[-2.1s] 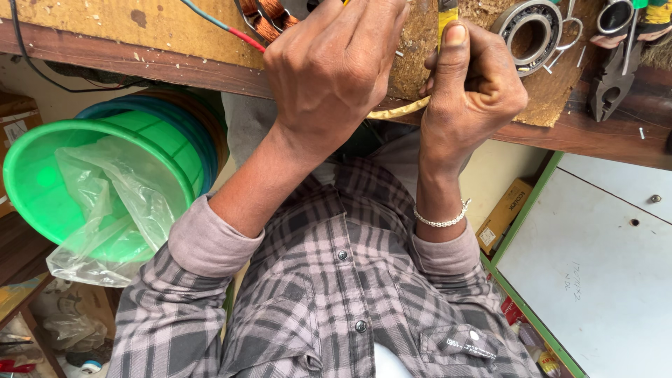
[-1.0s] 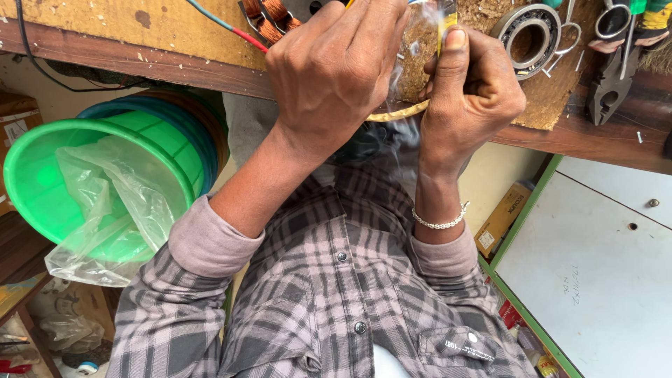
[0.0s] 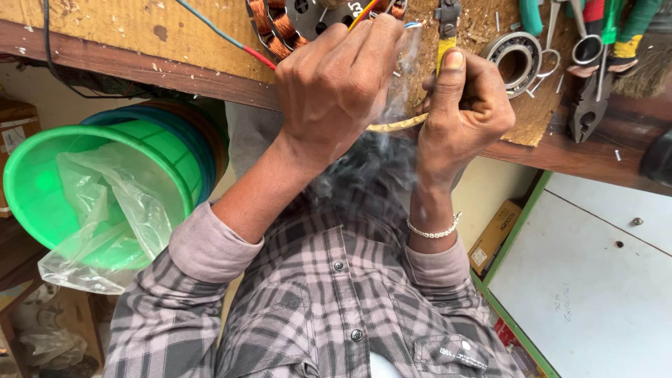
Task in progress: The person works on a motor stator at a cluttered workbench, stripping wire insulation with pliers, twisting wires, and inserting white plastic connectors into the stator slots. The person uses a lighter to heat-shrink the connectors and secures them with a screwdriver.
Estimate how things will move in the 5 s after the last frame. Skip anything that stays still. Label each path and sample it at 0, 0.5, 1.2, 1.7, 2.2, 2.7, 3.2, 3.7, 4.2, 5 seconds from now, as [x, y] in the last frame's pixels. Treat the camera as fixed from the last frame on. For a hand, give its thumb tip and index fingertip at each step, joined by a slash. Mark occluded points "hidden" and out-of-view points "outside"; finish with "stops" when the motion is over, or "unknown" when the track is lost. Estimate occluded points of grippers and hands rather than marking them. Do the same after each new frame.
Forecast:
yellow-handled soldering tool: [446, 40] [463, 43] outside hidden hidden hidden hidden hidden hidden hidden
copper-wound motor stator: [315, 15] [315, 15] [315, 15] [315, 15] [315, 15] [315, 15] [315, 15] [315, 15] outside [346, 9]
coloured lead wires with white sleeves: [364, 14] [334, 60] [330, 70] stops
left hand: [395, 40]/[387, 31] [382, 142]/[371, 126] outside unknown
right hand: [458, 55]/[445, 58] [477, 67]/[459, 62] [505, 99]/[484, 85] [543, 91]/[519, 87] [517, 93]/[500, 87] [526, 95]/[510, 87] [533, 89]/[518, 83] [505, 75]/[497, 71] [495, 80]/[490, 74] [486, 83]/[482, 79]

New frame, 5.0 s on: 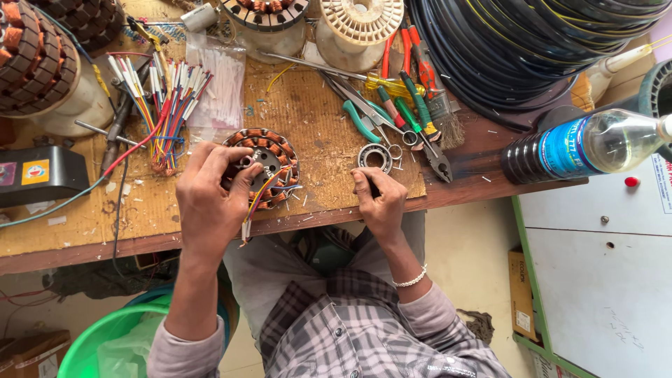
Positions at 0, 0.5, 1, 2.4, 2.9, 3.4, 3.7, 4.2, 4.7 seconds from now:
coloured lead wires with white sleeves: [260, 195] [260, 195] [260, 195] [239, 205] [220, 181] [209, 196] [203, 202] [206, 207] [227, 200]
black test lead wire: [118, 210] [118, 210] [118, 210] [236, 243] [222, 236] [218, 237] [188, 240] [104, 223] [223, 221]
left hand: [258, 164]/[247, 151] [243, 238]/[212, 196] [231, 238]/[219, 227] [187, 217]/[203, 206] [167, 191]/[188, 180] [158, 210]/[176, 196] [157, 223]/[159, 211] [157, 214]/[157, 205] [204, 201]/[200, 195]
right hand: [356, 172]/[356, 171] [354, 172]/[353, 172] [350, 173]/[349, 174] [347, 172]/[346, 172] [345, 170]/[344, 171] [345, 171]/[345, 172] [343, 169]/[344, 170] [349, 171]/[348, 173] [300, 180]/[298, 177]

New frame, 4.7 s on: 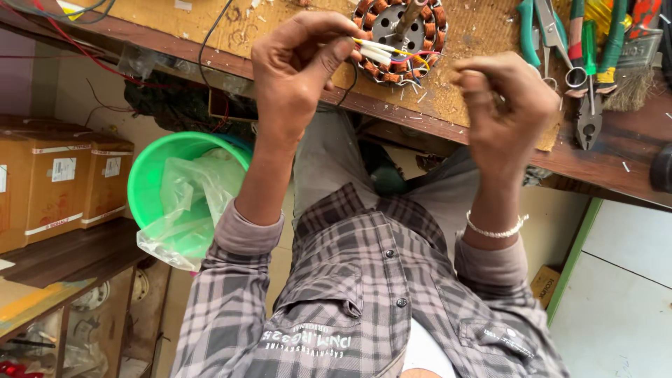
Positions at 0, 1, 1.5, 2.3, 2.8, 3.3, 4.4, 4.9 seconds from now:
coloured lead wires with white sleeves: [382, 50] [384, 44] [355, 49] [368, 76] [367, 70] [374, 72] [360, 68] [385, 52]
black test lead wire: [353, 80] [204, 37] [217, 14] [234, 23] [240, 15] [230, 4] [220, 23] [175, 65]
left hand: [349, 41]/[350, 30] [367, 59]/[367, 25] [345, 58]/[347, 45] [346, 88]/[347, 93] [352, 87]/[354, 91] [349, 69]/[351, 98] [335, 47]/[341, 85] [298, 67]/[328, 104]
right hand: [470, 68]/[466, 64] [397, 32]/[399, 26] [364, 69]/[370, 35] [381, 85]/[380, 77] [378, 81]/[384, 68] [376, 74]/[370, 61] [372, 64]/[370, 76] [380, 57]/[367, 65]

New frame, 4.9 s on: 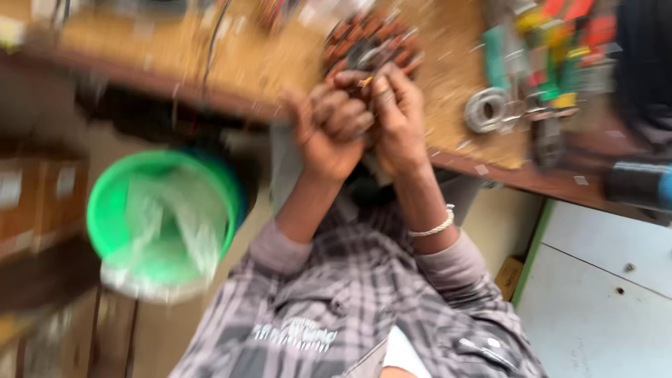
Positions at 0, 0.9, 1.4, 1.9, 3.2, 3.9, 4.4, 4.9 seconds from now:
coloured lead wires with white sleeves: [366, 82] [371, 106] [371, 102] [374, 108] [382, 109] [345, 97] [331, 99] [335, 97]
left hand: [286, 94]/[315, 127] [366, 107]/[367, 89] [369, 93]/[360, 83] [376, 92]/[371, 85] [363, 124]/[363, 117] [337, 85]/[339, 81] [285, 49]/[313, 67] [292, 49]/[317, 64]
right hand: [363, 86]/[351, 93] [370, 98]/[377, 56] [371, 99]/[377, 84] [386, 111]/[394, 96] [395, 98]/[394, 95] [370, 108]/[374, 102] [367, 116]/[359, 98] [364, 100]/[369, 93]

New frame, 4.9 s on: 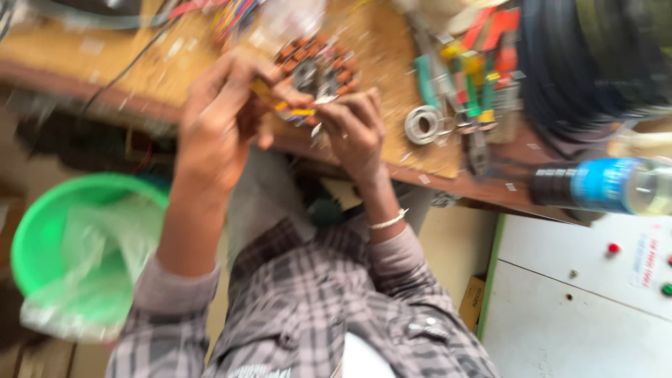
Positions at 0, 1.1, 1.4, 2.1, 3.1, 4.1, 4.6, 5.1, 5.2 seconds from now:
coloured lead wires with white sleeves: [289, 107] [276, 94] [284, 84] [283, 90] [283, 90] [302, 94] [323, 111] [323, 114] [321, 117]
left hand: [242, 57]/[268, 74] [222, 68]/[248, 68] [231, 65]/[257, 65] [261, 172]/[263, 160] [303, 95]/[309, 76] [319, 122]/[317, 107] [326, 101]/[325, 91] [322, 102]/[319, 93] [323, 102]/[319, 92]
right hand: [319, 112]/[323, 105] [317, 127]/[323, 116] [299, 117]/[304, 106] [366, 209]/[367, 203] [431, 193]/[439, 182] [342, 106]/[344, 97] [334, 107]/[338, 101] [330, 106]/[337, 95] [330, 108]/[335, 91]

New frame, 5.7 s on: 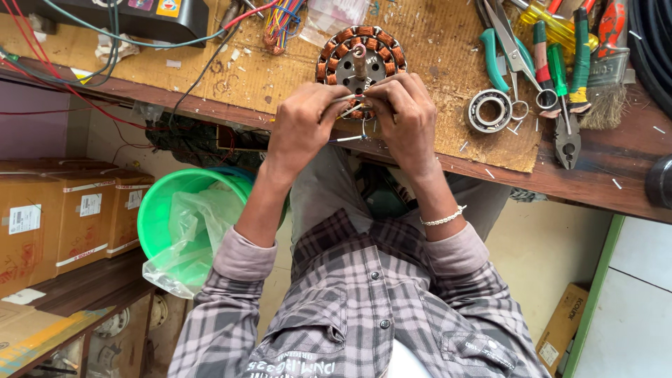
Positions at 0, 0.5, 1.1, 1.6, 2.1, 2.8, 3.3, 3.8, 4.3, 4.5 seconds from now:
left hand: [350, 103]/[347, 89] [355, 104]/[350, 92] [354, 99]/[355, 91] [344, 101]/[341, 103] [344, 106]/[343, 97] [348, 106]/[345, 98] [348, 106]/[349, 96] [346, 104]/[355, 91] [339, 111]/[337, 103] [346, 109]/[345, 98]
right hand: [368, 97]/[372, 92] [368, 98]/[372, 92] [370, 99]/[374, 93] [370, 100]/[373, 95] [370, 101]/[373, 95] [363, 108]/[367, 99] [364, 107]/[368, 99] [371, 105]/[373, 87] [383, 110]/[381, 100] [376, 116]/[377, 103]

